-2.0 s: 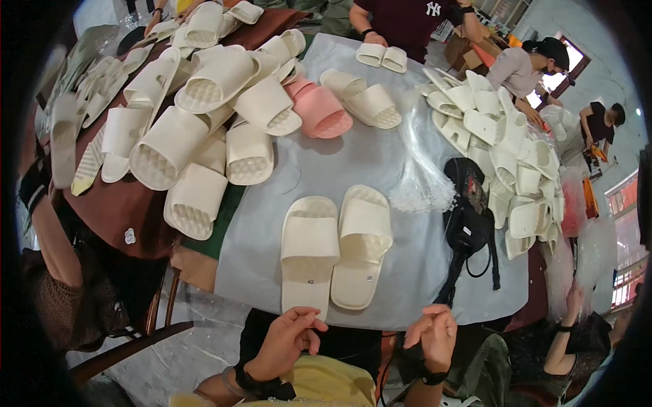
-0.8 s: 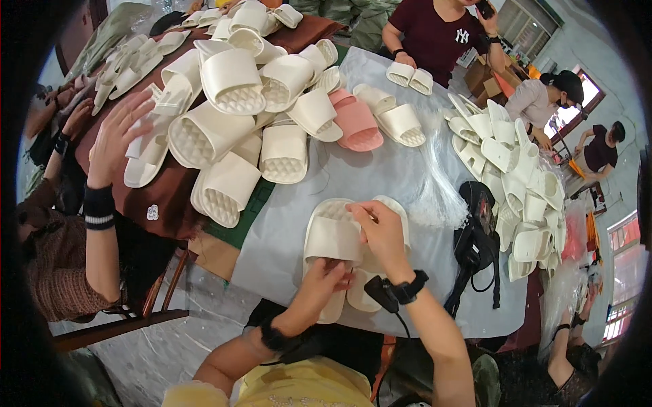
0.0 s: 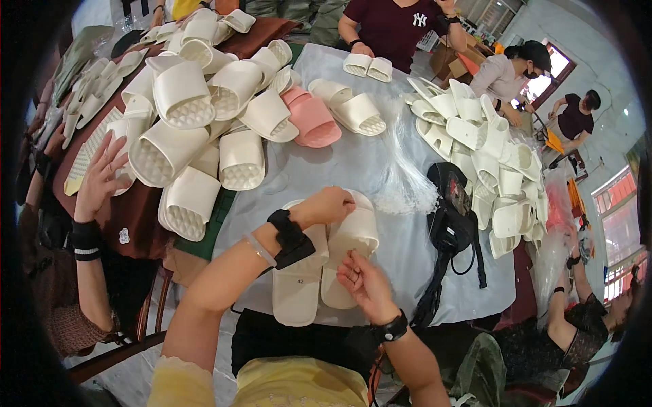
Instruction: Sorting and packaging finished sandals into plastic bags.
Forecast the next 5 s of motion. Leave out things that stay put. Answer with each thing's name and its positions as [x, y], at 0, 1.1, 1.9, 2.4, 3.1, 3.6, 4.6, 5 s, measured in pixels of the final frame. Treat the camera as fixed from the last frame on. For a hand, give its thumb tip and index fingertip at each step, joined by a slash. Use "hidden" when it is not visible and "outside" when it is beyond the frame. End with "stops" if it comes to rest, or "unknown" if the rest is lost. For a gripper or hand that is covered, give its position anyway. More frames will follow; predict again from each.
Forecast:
thin clear plastic loop tie: [352, 229] [353, 197] [346, 194] [344, 200] stops
left hand: [352, 205]/[347, 202] [352, 202]/[350, 196] [333, 190]/[336, 193] [337, 201]/[338, 205] stops
right hand: [359, 253]/[350, 255] [387, 227]/[386, 218] [360, 198]/[355, 195] [359, 200]/[354, 197] [356, 201]/[353, 201] stops

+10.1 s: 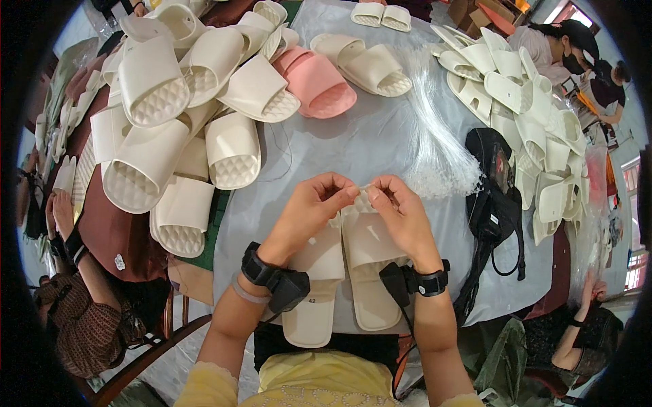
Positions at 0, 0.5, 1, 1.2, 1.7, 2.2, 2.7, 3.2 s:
thin clear plastic loop tie: [364, 187] [364, 187] [365, 187] [365, 187] [365, 188] [364, 189] [366, 193] [344, 194]
left hand: [358, 191]/[356, 194] [359, 192]/[355, 195] [357, 192]/[355, 195] [358, 193]/[356, 195] [358, 193]/[356, 196] [356, 194]/[353, 195] [356, 189]/[355, 194] [337, 201]/[335, 190]
right hand: [375, 191]/[371, 190] [375, 193]/[371, 190] [374, 191]/[371, 189] [376, 191]/[372, 189] [376, 190]/[371, 185] [373, 193]/[371, 190] [373, 192]/[371, 191] [357, 191]/[354, 188]

